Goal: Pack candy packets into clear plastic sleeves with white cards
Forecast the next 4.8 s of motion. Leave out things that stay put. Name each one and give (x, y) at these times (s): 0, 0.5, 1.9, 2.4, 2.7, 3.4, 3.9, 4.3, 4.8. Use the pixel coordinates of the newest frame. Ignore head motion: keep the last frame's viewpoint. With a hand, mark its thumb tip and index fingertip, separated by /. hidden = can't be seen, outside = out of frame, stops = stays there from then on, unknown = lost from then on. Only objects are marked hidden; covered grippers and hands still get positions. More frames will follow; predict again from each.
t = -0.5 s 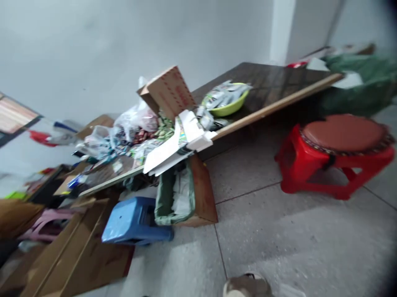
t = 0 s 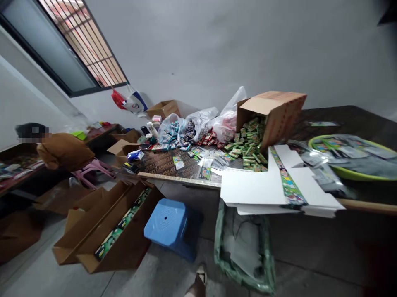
white label sheet: hidden (191, 210) (187, 157) (186, 151) (179, 158) (162, 166) (162, 164) (168, 154) (191, 170)
clear sleeve with green printed card: (205, 169) (205, 169) (220, 164) stops

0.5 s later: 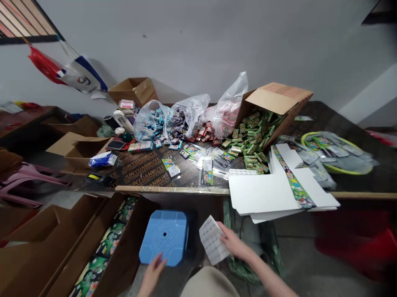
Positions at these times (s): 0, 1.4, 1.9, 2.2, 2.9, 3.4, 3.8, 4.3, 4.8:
white label sheet: (214, 240) (190, 170) (184, 158) (178, 167) (161, 184) (163, 183) (168, 166) (193, 178) (199, 179)
clear sleeve with green printed card: (206, 172) (222, 166) (221, 163) (221, 163) (221, 163) (221, 163) (221, 163) (221, 163) (213, 171)
left hand: (170, 264)/(167, 256) (189, 155)/(189, 158) (180, 147)/(180, 149) (172, 158)/(168, 153) (153, 176)/(154, 171) (155, 180)/(160, 179) (163, 162)/(164, 158) (191, 167)/(189, 168) (194, 168)/(196, 166)
right hand: (219, 239)/(211, 225) (224, 158)/(227, 159) (190, 149)/(190, 147) (187, 159)/(195, 154) (166, 176)/(166, 172) (160, 171)/(160, 163) (173, 167)/(174, 168) (213, 165)/(224, 163) (212, 166)/(215, 166)

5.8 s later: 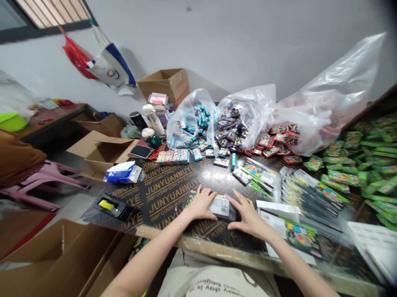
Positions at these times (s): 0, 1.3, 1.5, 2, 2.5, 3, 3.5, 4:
clear sleeve with green printed card: (211, 205) (176, 203) (176, 203) (197, 205) (200, 205) (200, 204) (215, 203) (214, 200)
small blue candy packet: (197, 154) (217, 189) (218, 192) (234, 195) (232, 206) (235, 205) (235, 208) hidden
left hand: (218, 222)/(219, 194) (215, 190)/(216, 196) (216, 193)/(217, 199) (208, 218)/(208, 194) (210, 215)/(210, 192) (210, 217)/(214, 194) (224, 217)/(229, 189) (224, 214)/(224, 184)
right hand: (230, 222)/(229, 195) (222, 180)/(219, 173) (217, 205)/(217, 179) (229, 200)/(240, 181) (231, 216)/(233, 192) (241, 217)/(231, 194) (239, 219)/(235, 191) (244, 189)/(247, 175)

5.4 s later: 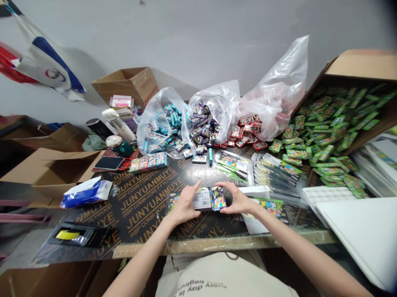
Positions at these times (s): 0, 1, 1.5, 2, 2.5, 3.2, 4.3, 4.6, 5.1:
clear sleeve with green printed card: (193, 200) (194, 195) (194, 197) (196, 197) (194, 196) (193, 196) (200, 197) (193, 203) (193, 203)
small red candy packet: hidden hidden hidden hidden hidden hidden (244, 139) (236, 162) (212, 189)
left hand: (198, 211)/(201, 182) (201, 205)/(196, 175) (200, 207)/(195, 177) (202, 207)/(195, 175) (202, 206)/(191, 175) (199, 205)/(201, 175) (205, 204)/(205, 184) (222, 173)/(218, 164) (214, 180)/(209, 173)
right hand: (223, 210)/(216, 186) (219, 197)/(215, 197) (219, 199)/(214, 199) (220, 199)/(216, 201) (225, 197)/(217, 195) (223, 203)/(212, 182) (240, 142)/(243, 136) (245, 159)/(233, 160) (227, 206)/(225, 193)

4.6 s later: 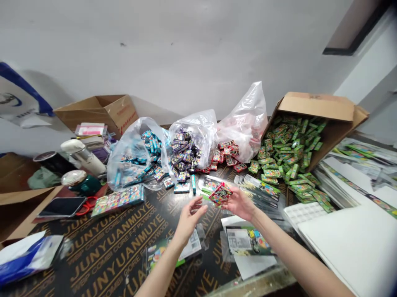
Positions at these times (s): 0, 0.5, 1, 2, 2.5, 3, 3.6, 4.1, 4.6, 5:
clear sleeve with green printed card: (176, 249) (176, 249) (178, 254) (189, 239) (185, 240) (182, 260) (188, 250) (202, 269) (204, 268) (215, 261)
small red candy packet: (220, 195) (197, 234) (212, 233) hidden hidden hidden hidden hidden hidden hidden
small green candy packet: hidden hidden hidden (273, 177) (265, 180) (224, 235) (210, 239) hidden hidden hidden
left hand: (207, 210)/(202, 198) (198, 223)/(193, 211) (191, 264)/(185, 222) (192, 246)/(191, 224) (190, 249)/(191, 224) (223, 254)/(221, 243) (193, 262)/(189, 222) (185, 233)/(191, 230) (189, 232)/(188, 222) (197, 232)/(193, 224)
right hand: (228, 191)/(217, 192) (215, 258)/(212, 238) (214, 249)/(210, 219) (265, 179)/(281, 174) (263, 185)/(276, 167) (230, 247)/(225, 215) (216, 260)/(206, 217) (196, 220)/(202, 206) (211, 217)/(205, 214) (210, 222)/(208, 218)

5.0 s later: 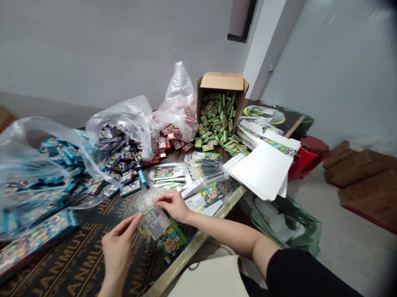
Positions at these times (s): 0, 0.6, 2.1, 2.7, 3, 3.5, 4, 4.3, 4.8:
clear sleeve with green printed card: (163, 230) (158, 241) (158, 240) (155, 245) (155, 241) (141, 241) (127, 239) (146, 239) (146, 250)
left hand: (142, 218)/(139, 214) (148, 221)/(150, 220) (150, 217)/(152, 216) (151, 219)/(149, 219) (142, 221)/(145, 212) (158, 258)/(163, 223) (137, 218)/(135, 199) (139, 225)/(130, 219) (134, 230)/(123, 229)
right hand: (154, 203)/(153, 202) (156, 210)/(158, 213) (189, 177)/(191, 178) (150, 217)/(154, 213) (160, 190)/(155, 186) (197, 183)/(197, 183) (198, 181)/(197, 184) (173, 188)/(172, 172) (146, 218)/(142, 202)

